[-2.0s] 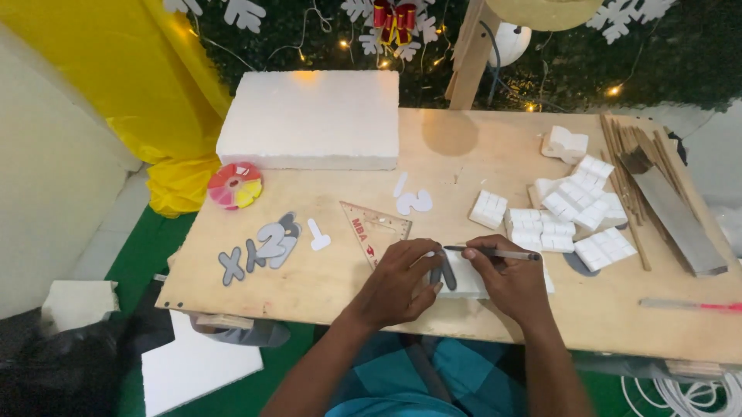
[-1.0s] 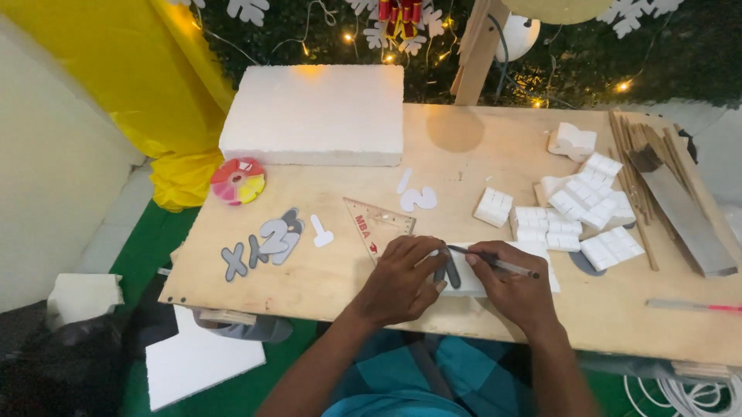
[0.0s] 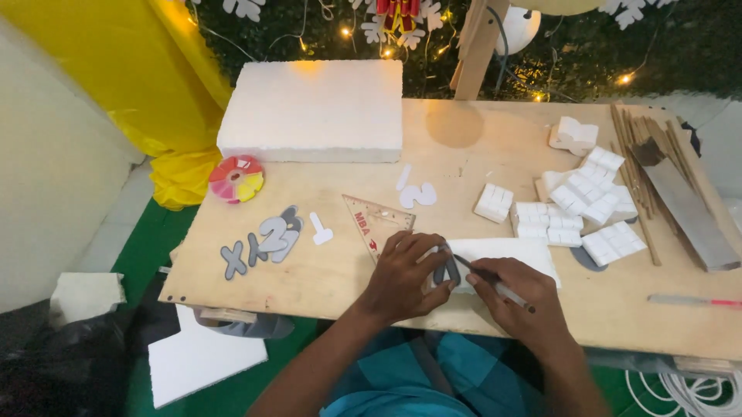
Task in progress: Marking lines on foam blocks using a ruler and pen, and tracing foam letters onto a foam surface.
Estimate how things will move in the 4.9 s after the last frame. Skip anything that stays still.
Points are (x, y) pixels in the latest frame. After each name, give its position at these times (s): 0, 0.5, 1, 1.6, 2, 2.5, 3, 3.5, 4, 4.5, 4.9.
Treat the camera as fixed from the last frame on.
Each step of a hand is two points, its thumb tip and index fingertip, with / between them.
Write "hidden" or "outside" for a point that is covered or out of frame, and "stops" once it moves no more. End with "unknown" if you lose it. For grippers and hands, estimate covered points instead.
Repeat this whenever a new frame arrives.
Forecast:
black pen: (493, 281) (500, 301) (520, 320) (499, 294) (493, 297) (491, 298) (492, 300) (499, 313) (510, 317) (506, 312) (489, 305)
left hand: (454, 283)/(451, 258) (455, 282)/(450, 257) (457, 283)/(451, 257) (437, 281)/(448, 258) stops
right hand: (471, 281)/(473, 264) (477, 299)/(480, 283) (490, 317)/(492, 301) (477, 287)/(479, 281) (470, 293)/(472, 283) (467, 292)/(471, 283) (470, 292)/(471, 286) (473, 304)/(474, 296) (484, 306)/(486, 300) (482, 301)/(483, 290) (469, 298)/(472, 286)

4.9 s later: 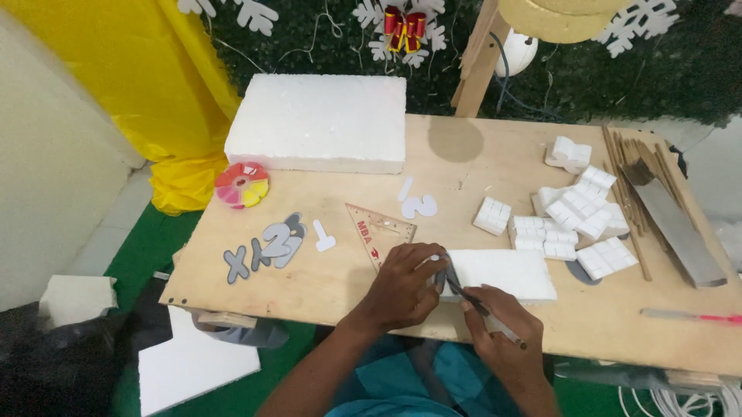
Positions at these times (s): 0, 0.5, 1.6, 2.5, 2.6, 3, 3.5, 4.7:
black pen: (485, 312) (484, 312) (474, 341) (489, 319) (487, 320) (486, 320) (508, 319) (503, 258)
right hand: (465, 305)/(469, 294) (464, 304)/(466, 293) (451, 330)/(456, 319) (467, 312)/(466, 304) (465, 312)/(463, 304) (464, 314)/(464, 303) (484, 311)/(480, 301) (479, 254)/(477, 246)

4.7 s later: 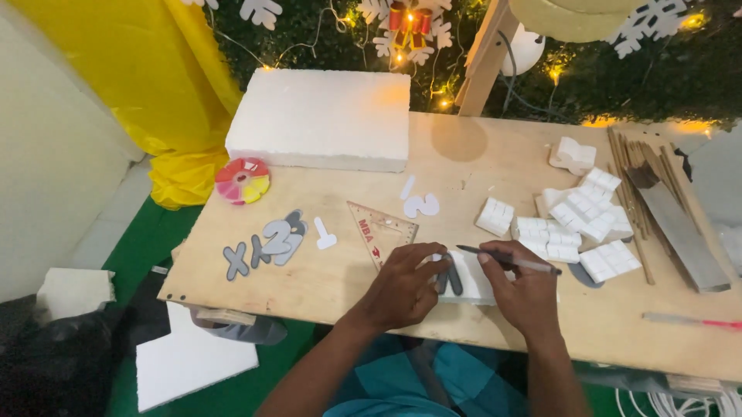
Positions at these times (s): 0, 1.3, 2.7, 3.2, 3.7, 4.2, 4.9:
black pen: (509, 259) (492, 252) (496, 253) (493, 261) (485, 263) (483, 267) (496, 259)
left hand: (431, 287)/(448, 266) (429, 287)/(448, 267) (431, 288)/(450, 266) (434, 286)/(451, 267) (434, 288)/(450, 265) (437, 288)/(442, 276) (436, 295)/(440, 283)
right hand: (484, 255)/(482, 247) (473, 251)/(469, 251) (475, 251)/(470, 250) (471, 253)/(457, 244) (466, 255)/(456, 243) (464, 255)/(455, 245) (474, 253)/(461, 246)

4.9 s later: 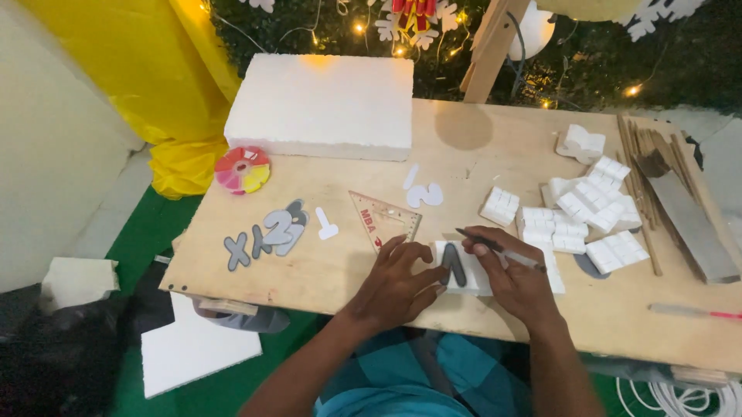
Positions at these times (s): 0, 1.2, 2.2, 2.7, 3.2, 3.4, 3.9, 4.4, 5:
black pen: (501, 249) (482, 227) (497, 227) (519, 228) (504, 267) (497, 272) (491, 276) (487, 278) (485, 279)
left hand: (439, 286)/(443, 273) (438, 286)/(445, 273) (442, 288)/(446, 274) (446, 293)/(443, 275) (445, 297)/(448, 270) (443, 298)/(451, 256) (428, 267)/(445, 249) (423, 264)/(448, 253) (420, 264)/(445, 252)
right hand: (479, 243)/(466, 236) (462, 238)/(454, 244) (479, 228)/(467, 235) (499, 227)/(484, 230) (481, 265)/(470, 257) (474, 269)/(468, 257) (467, 271)/(461, 263) (462, 272)/(459, 266) (461, 272)/(459, 265)

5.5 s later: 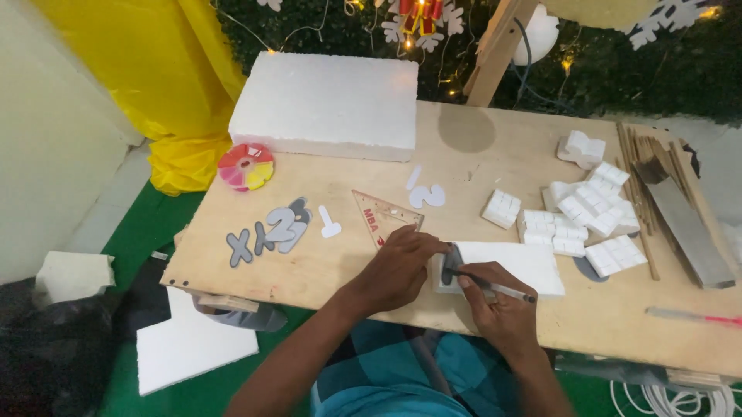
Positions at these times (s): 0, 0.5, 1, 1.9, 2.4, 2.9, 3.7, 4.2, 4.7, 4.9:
black pen: (490, 285) (491, 287) (496, 289) (556, 286) (565, 290) (549, 297) (538, 296) stops
gray letter V cutout: (451, 263) (452, 264) (453, 264) (451, 264) (433, 245) (415, 227) (447, 257) (452, 269) stops
long narrow white foam block: (499, 266) (499, 266) (499, 266) (497, 269) (498, 268) (484, 271) (471, 274) stops
left hand: (424, 263)/(447, 251) (423, 264)/(447, 251) (422, 263)/(447, 251) (442, 285)/(449, 259) (411, 238)/(419, 232) (401, 235)/(405, 226) (439, 281)/(442, 271) (443, 296)/(451, 261) (439, 303)/(454, 274) (438, 304)/(454, 275)
right hand: (465, 276)/(461, 271) (463, 277)/(460, 275) (468, 282)/(463, 281) (537, 266)/(535, 251) (545, 279)/(554, 260) (523, 288)/(538, 266) (511, 293)/(530, 268) stops

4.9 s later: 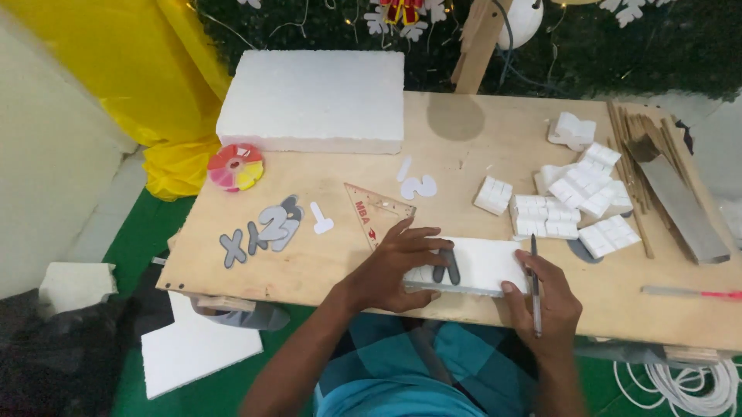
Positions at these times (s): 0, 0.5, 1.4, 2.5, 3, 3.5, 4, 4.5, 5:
left hand: (434, 297)/(449, 267) (435, 298)/(450, 264) (454, 312)/(456, 262) (436, 317)/(443, 278) (432, 318)/(442, 277) stops

